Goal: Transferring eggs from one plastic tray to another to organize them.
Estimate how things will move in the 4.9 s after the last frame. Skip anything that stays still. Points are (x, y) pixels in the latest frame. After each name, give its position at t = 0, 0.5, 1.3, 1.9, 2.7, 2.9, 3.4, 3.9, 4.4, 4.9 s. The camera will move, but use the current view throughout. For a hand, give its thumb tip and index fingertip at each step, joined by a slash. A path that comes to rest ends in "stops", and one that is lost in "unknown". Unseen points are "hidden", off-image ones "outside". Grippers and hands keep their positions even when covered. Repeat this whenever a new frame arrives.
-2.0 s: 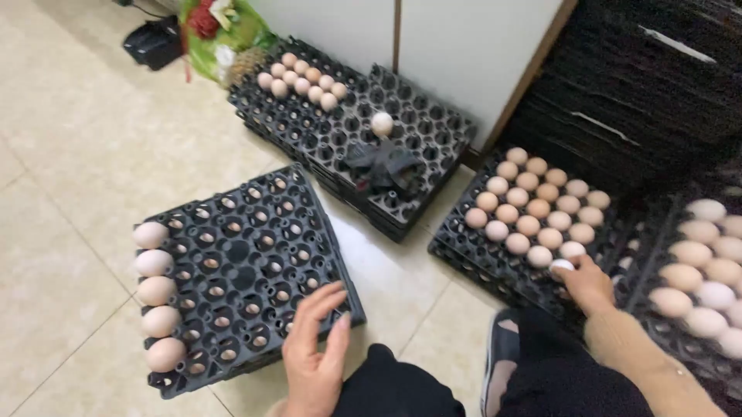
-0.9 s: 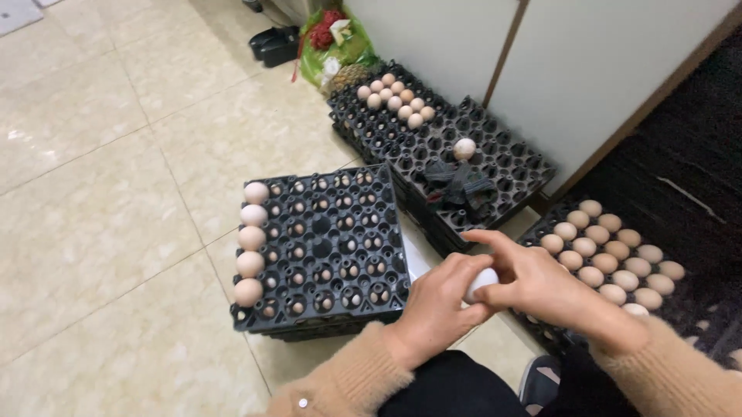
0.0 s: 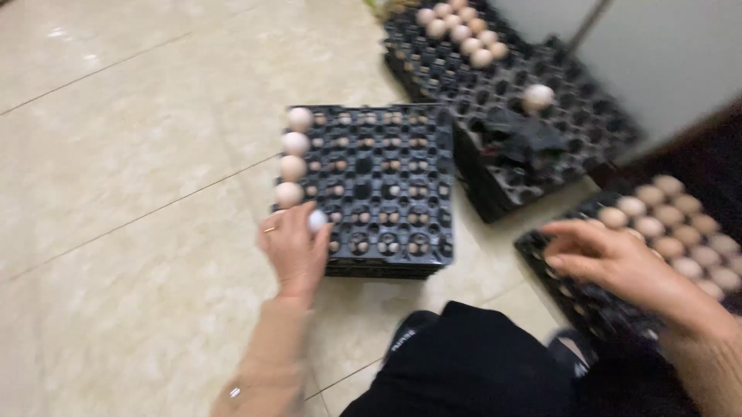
pale brown egg: (664, 302) (664, 302) (692, 264) (460, 214) (343, 203) (326, 202) stops
pinkish brown egg: (642, 274) (642, 274) (642, 274) (642, 274) (642, 274) (642, 274) (648, 262) (600, 255) (434, 216) (355, 194)
left hand: (327, 226)/(314, 205) (406, 235)/(404, 211) (569, 253)/(596, 218) (470, 234)/(460, 195) (377, 194)/(370, 166) (474, 224)/(474, 193) (541, 253)/(550, 225) (596, 283)/(621, 232) (422, 217)/(437, 187) (346, 198)/(343, 174)
right hand: (558, 264)/(547, 233) (690, 297)/(694, 294) (697, 275)/(707, 256) (571, 258)/(556, 218) (701, 241)/(701, 237) (649, 275)/(661, 266) (636, 266)/(651, 267) (588, 271)/(591, 239) (563, 252)/(546, 231) (570, 257)/(560, 233)

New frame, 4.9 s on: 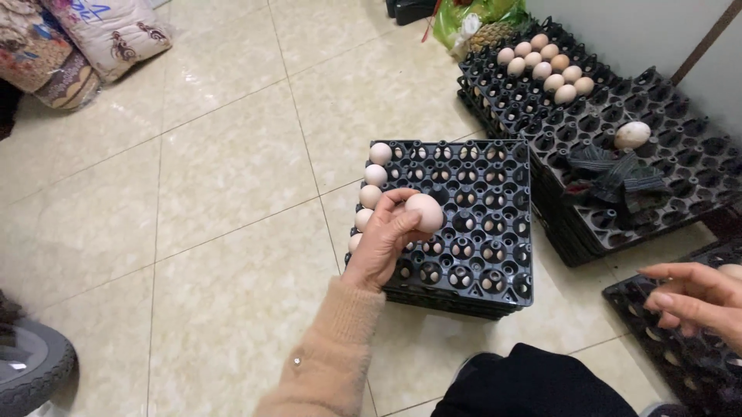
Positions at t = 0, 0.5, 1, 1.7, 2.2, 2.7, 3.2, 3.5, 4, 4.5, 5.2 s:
pinkish brown egg: (423, 213) (394, 197) (381, 196) (397, 196) stops
pale pink egg: (726, 300) (726, 300) (726, 300) (726, 300) (726, 300) (726, 300) (726, 300) (726, 300) (720, 299) (726, 279) (478, 182)
left hand: (415, 216)/(413, 195) (391, 203)/(387, 177) (380, 195)/(378, 170) (379, 207)/(374, 190) (396, 201)/(398, 186) (399, 219)/(394, 191) (410, 228)/(408, 189) (419, 226)/(408, 190) (519, 271)/(518, 226) (656, 291)/(689, 246) (486, 202)/(479, 163)
right hand: (665, 299)/(651, 270) (658, 308)/(646, 278) (660, 315)/(647, 285) (660, 321)/(646, 291) (660, 322)/(647, 294) (658, 326)/(645, 297) outside outside (709, 310)/(738, 296) (730, 297)/(735, 264) (694, 288)/(677, 263)

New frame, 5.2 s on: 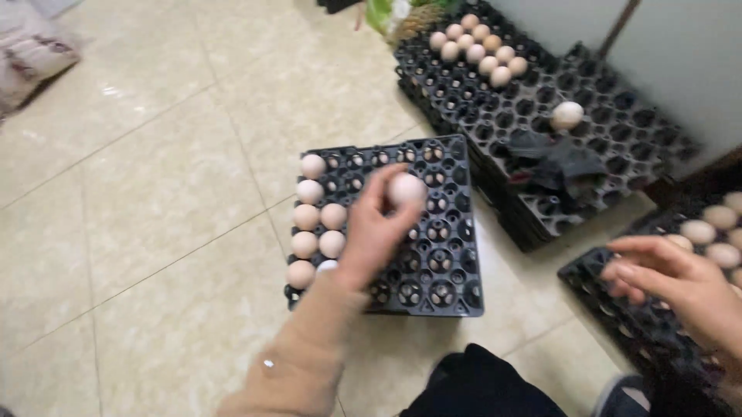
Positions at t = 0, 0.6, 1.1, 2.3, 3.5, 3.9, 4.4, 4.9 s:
pale pink egg: (406, 191) (336, 179) (328, 183) stops
pinkish brown egg: (639, 248) (639, 248) (639, 248) (567, 263) (334, 160) stops
left hand: (417, 211)/(406, 169) (339, 179)/(331, 158) (489, 256)/(487, 225) (615, 279)/(605, 224) (334, 157)/(324, 133) (453, 285)/(456, 252) (482, 337)/(485, 335) (492, 358)/(500, 331)
right hand: (630, 272)/(614, 246) (637, 265)/(627, 248) (669, 262)/(681, 250) (595, 267)/(588, 233) (621, 261)/(608, 246) outside outside outside

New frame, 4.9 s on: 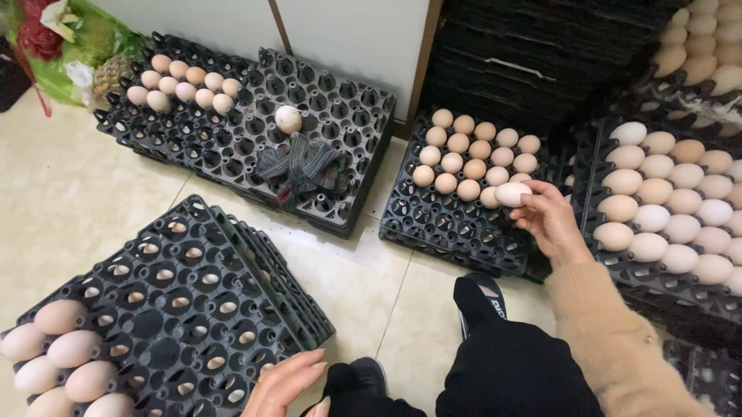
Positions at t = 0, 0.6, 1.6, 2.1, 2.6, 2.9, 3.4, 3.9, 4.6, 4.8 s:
cream egg: (512, 195) (279, 294) outside stops
light brown egg: (490, 197) (490, 197) (490, 197) (490, 197) (490, 197) (481, 203) (487, 199) (357, 303) (118, 385) (125, 386)
left hand: (331, 398)/(320, 370) outside unknown
right hand: (526, 198)/(523, 183) (299, 303)/(267, 271) (317, 194)/(302, 172) unknown

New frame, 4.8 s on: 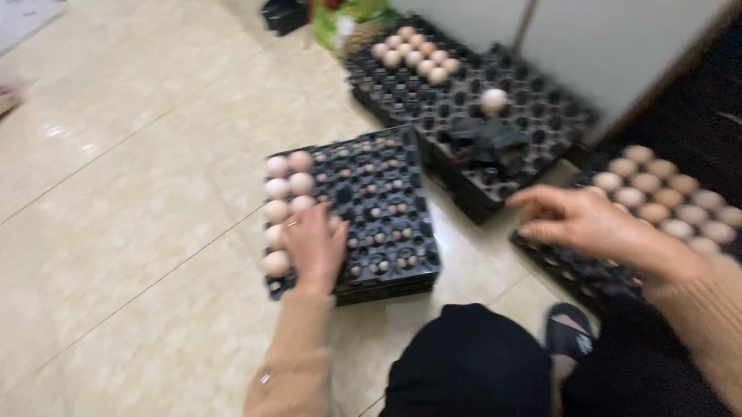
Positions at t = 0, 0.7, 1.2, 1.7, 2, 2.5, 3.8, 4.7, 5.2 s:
light brown egg: (334, 224) (323, 242) stops
brown egg: hidden (633, 236) (639, 227) (558, 238) (454, 237) (339, 222) (320, 217) stops
left hand: (344, 224)/(328, 204) (509, 284)/(509, 258) (515, 275)/(516, 255) (572, 267)/(556, 208) (452, 249)/(459, 212) (345, 234)/(334, 204) (497, 338)/(491, 298) (464, 312)/(463, 286) (453, 307)/(454, 286)
right hand: (533, 231)/(517, 202) (630, 236)/(642, 234) (659, 230)/(648, 216) (571, 246)/(552, 184) (551, 225)/(534, 183) (570, 222)/(553, 200) (564, 237)/(550, 216) (627, 227)/(638, 218) (612, 214)/(625, 210)

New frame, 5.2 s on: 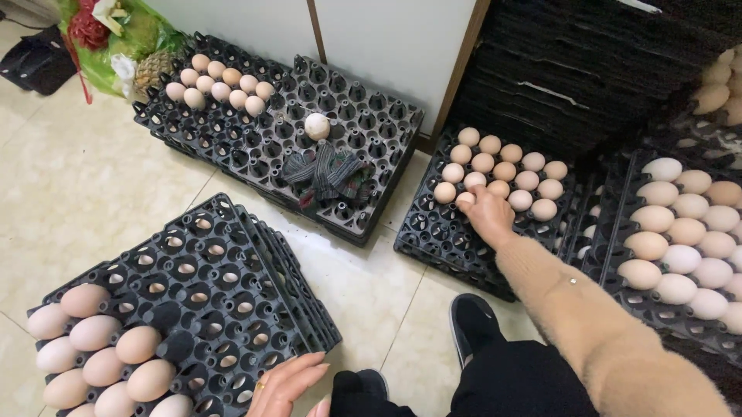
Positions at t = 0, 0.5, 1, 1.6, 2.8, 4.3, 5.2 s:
light brown egg: (465, 202) (438, 200) (195, 295) (110, 346) (120, 345) stops
light brown egg: (444, 192) hidden hidden hidden (443, 205) (90, 325) (66, 333)
left hand: (332, 393)/(323, 372) outside/(323, 393) outside outside outside/(329, 403) outside outside
right hand: (461, 202)/(471, 192) (453, 206)/(445, 180) (234, 286)/(212, 255) (135, 329)/(119, 311) (444, 212)/(453, 194) (121, 325)/(100, 290) (453, 145)/(450, 133)

